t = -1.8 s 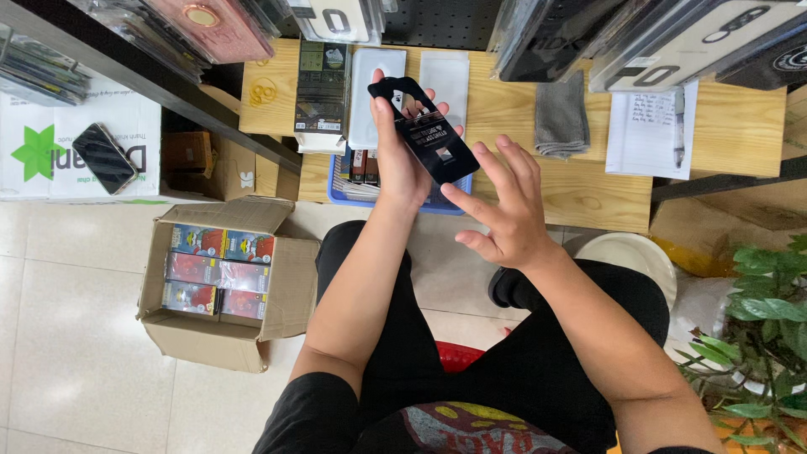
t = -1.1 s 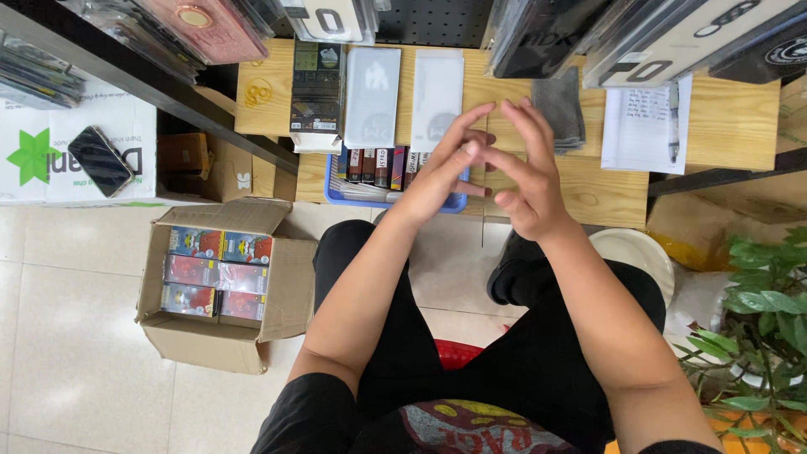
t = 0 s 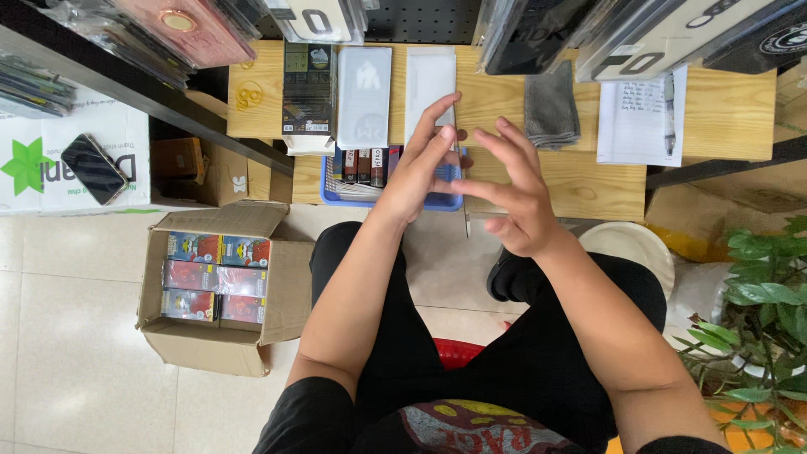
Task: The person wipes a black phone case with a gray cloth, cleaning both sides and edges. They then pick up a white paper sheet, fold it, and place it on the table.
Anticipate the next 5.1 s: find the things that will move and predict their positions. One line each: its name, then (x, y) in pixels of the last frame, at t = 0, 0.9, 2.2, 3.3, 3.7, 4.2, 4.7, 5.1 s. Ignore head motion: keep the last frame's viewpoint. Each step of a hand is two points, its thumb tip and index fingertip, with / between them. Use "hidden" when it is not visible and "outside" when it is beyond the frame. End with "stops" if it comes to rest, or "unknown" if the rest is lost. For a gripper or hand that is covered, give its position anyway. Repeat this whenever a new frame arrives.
black screen protector with gorilla print: (462, 172) (490, 185) (518, 181) (530, 170) (529, 170) stops
left hand: (450, 127)/(454, 97) (509, 200)/(489, 109) (494, 180)/(495, 134) (496, 176)/(493, 131) (487, 160)/(496, 141) (486, 157)/(491, 142) stops
right hand: (491, 235)/(451, 184) (527, 191)/(502, 128) (578, 128)/(517, 90) (587, 121)/(537, 89) (584, 118)/(532, 90) (580, 115)/(529, 92) stops

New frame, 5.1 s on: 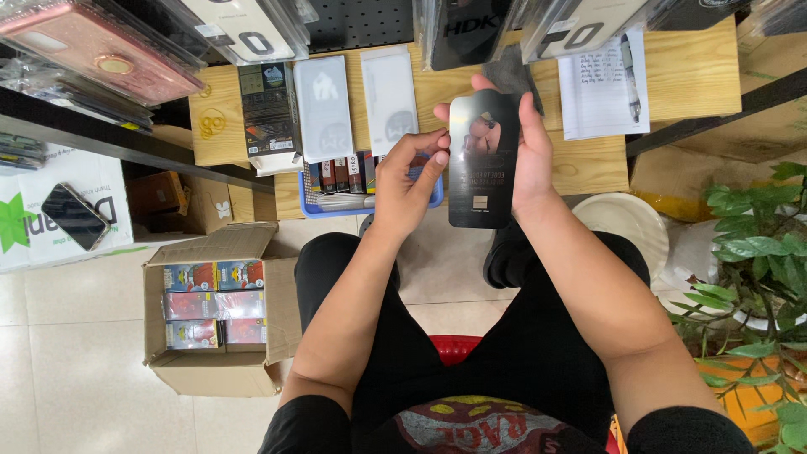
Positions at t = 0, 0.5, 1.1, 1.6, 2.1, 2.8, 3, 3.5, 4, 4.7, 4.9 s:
black screen protector with gorilla print: (483, 159) (482, 161) (483, 164) (479, 157) (430, 158) (400, 151) (400, 151) (395, 147) (413, 161) (388, 165) (390, 164)
gray cloth: (511, 72) (511, 72) (511, 72) (511, 72) (511, 72) (511, 92) (502, 94) (491, 108) (454, 157) (451, 152) (452, 162)
left hand: (444, 153)/(446, 138) (442, 152)/(444, 144) (440, 151)/(444, 140) (442, 152)/(417, 120) (429, 154)/(429, 122) (355, 127)/(417, 112) (355, 130)/(418, 114) (364, 122)/(410, 113) (379, 143)/(426, 120) (339, 150)/(392, 120) (343, 154)/(390, 129)
right hand: (525, 95)/(475, 80) (527, 99)/(477, 85) (528, 106)/(470, 86) (521, 111)/(486, 76) (478, 109)/(477, 81) (520, 72)/(538, 68) (507, 84)/(529, 71) (486, 94)/(509, 85) (449, 153)/(457, 141) (449, 159)/(460, 157) (467, 144)/(469, 149)

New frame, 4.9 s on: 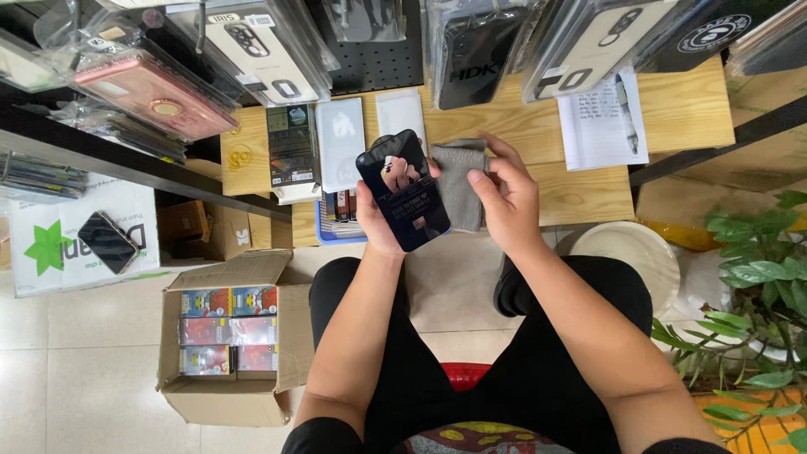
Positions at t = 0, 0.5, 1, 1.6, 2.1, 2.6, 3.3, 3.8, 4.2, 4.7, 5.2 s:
black screen protector with gorilla print: (403, 190) (419, 187) (420, 184) (451, 205) (417, 173) (402, 177) (438, 199) (431, 189) (452, 215) (442, 208) (438, 192)
gray cloth: (460, 184) (465, 185) (484, 169) (465, 159) (428, 193) (436, 237) (462, 181) (457, 181) (459, 168) (437, 194) (425, 211)
left hand: (360, 181)/(404, 158) (387, 176)/(431, 150) (384, 161)/(445, 158) (435, 176)/(445, 143) (373, 158)/(426, 133) (352, 152)/(416, 127) (412, 184)/(430, 142) (399, 179)/(416, 136) (437, 184)/(454, 157) (426, 175)/(441, 153) (403, 170)/(453, 158)
right hand: (474, 171)/(476, 175) (474, 167)/(494, 130) (482, 156)/(487, 142) (456, 175)/(447, 159) (420, 218)/(402, 206) (454, 215)/(448, 204) (469, 167)/(481, 164) (463, 169)/(471, 163) (463, 161)/(466, 153) (441, 187)/(439, 182) (436, 207)/(427, 203)

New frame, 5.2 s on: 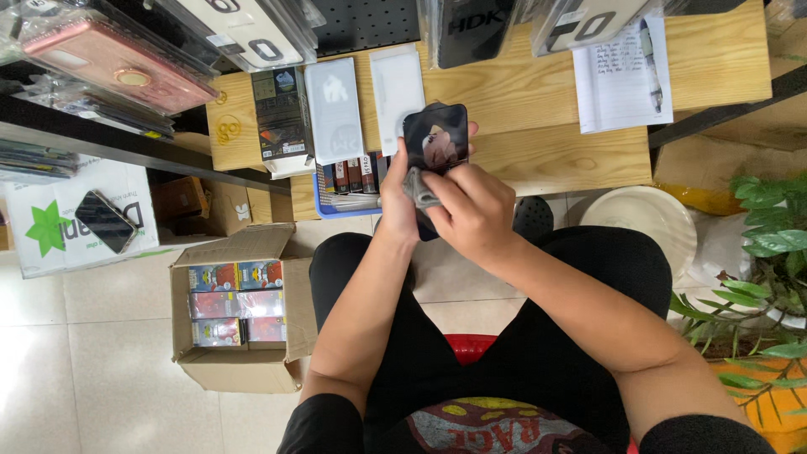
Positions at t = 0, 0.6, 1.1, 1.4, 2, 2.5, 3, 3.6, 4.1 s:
black screen protector with gorilla print: (438, 163) (419, 161) (438, 180) (441, 204) (420, 152) (432, 171) (377, 146) (449, 175) (444, 183)
gray cloth: (420, 189) (457, 176) (465, 132) (455, 142) (435, 172) (448, 157) (400, 223) (481, 124) (460, 128)
left hand: (399, 140)/(454, 124) (374, 126)/(431, 106) (410, 140)/(436, 117) (414, 142)/(442, 125) (371, 126)/(437, 109) (401, 138)/(440, 115) (329, 129)/(344, 75) (427, 141)/(451, 110) (423, 144)/(442, 117)
right hand: (435, 181)/(425, 176) (474, 170)/(472, 168) (468, 150)/(442, 134) (435, 165)/(419, 148) (418, 201)/(397, 189) (424, 189)/(408, 169) (403, 248)/(383, 243) (475, 141)/(466, 119) (440, 161)/(429, 131)

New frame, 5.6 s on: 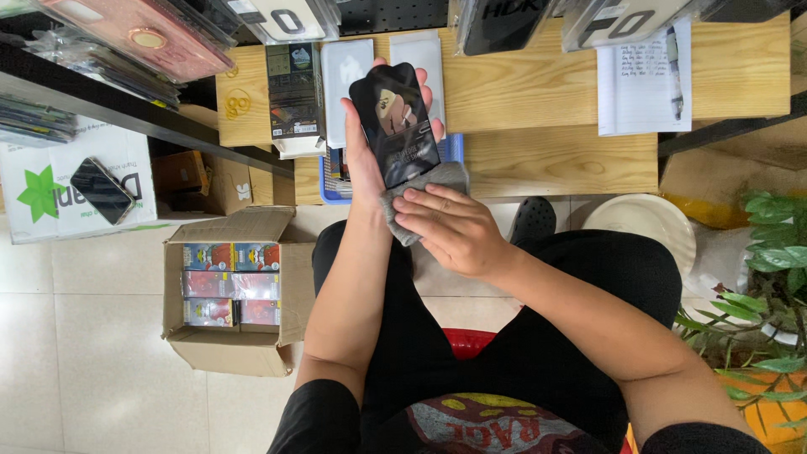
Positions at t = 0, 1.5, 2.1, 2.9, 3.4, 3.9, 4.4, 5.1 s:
black screen protector with gorilla print: (396, 127) (410, 131) (469, 177) (456, 168) (422, 141) (470, 179) (409, 132) (449, 173)
gray cloth: (422, 198) (428, 206) (483, 126) (482, 129) (456, 166) (483, 126) (417, 215) (468, 128)
left hand: (346, 102)/(380, 67) (362, 104)/(381, 64) (442, 143)/(462, 112) (419, 136)/(439, 89) (381, 118)/(397, 71) (451, 136)/(468, 102) (359, 96)/(388, 58) (424, 109)/(457, 91)
right hand: (419, 230)/(399, 216) (432, 196)/(433, 189) (484, 107)/(496, 102) (489, 109)/(497, 106) (465, 152)/(470, 144) (490, 115)/(495, 109) (428, 199)/(414, 204) (451, 151)/(438, 131)

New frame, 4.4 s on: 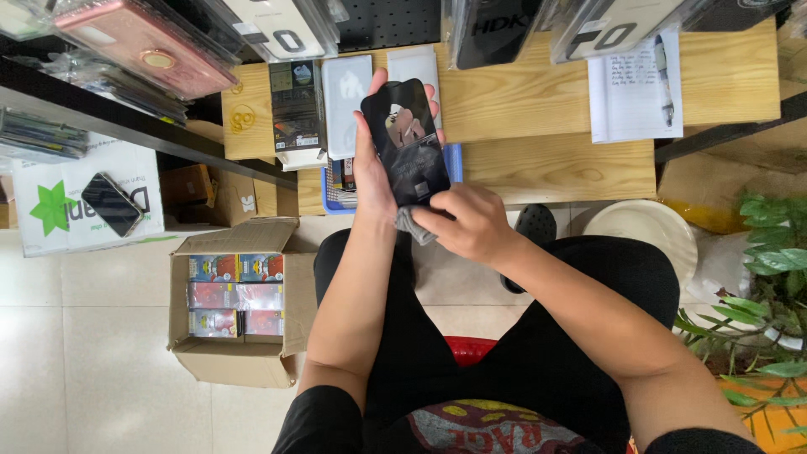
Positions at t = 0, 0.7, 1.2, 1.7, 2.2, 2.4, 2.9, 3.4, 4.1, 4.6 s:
black screen protector with gorilla print: (406, 144) (446, 183) (386, 135) (449, 163) (397, 140) (368, 133) (456, 180) (415, 150) (396, 144) (440, 166)
gray cloth: (415, 223) (462, 138) (418, 201) (484, 113) (429, 173) (429, 196) (477, 129) (429, 179) (501, 166) (528, 134)
left hand: (357, 111)/(385, 74) (421, 122)/(453, 104) (335, 107)/(367, 71) (422, 124)/(448, 96) (344, 110)/(373, 73) (301, 109)/(328, 66) (438, 130)/(458, 109) (370, 118)/(403, 88) (335, 105)/(375, 66) (397, 117)/(441, 91)
right hand: (425, 208)/(412, 212) (447, 161)/(433, 143) (420, 228)/(401, 223) (483, 127)/(483, 99) (439, 188)/(426, 169) (442, 205)/(429, 190) (465, 146)/(457, 124) (411, 218)/(396, 196) (536, 144)/(528, 133) (542, 124)/(547, 103)

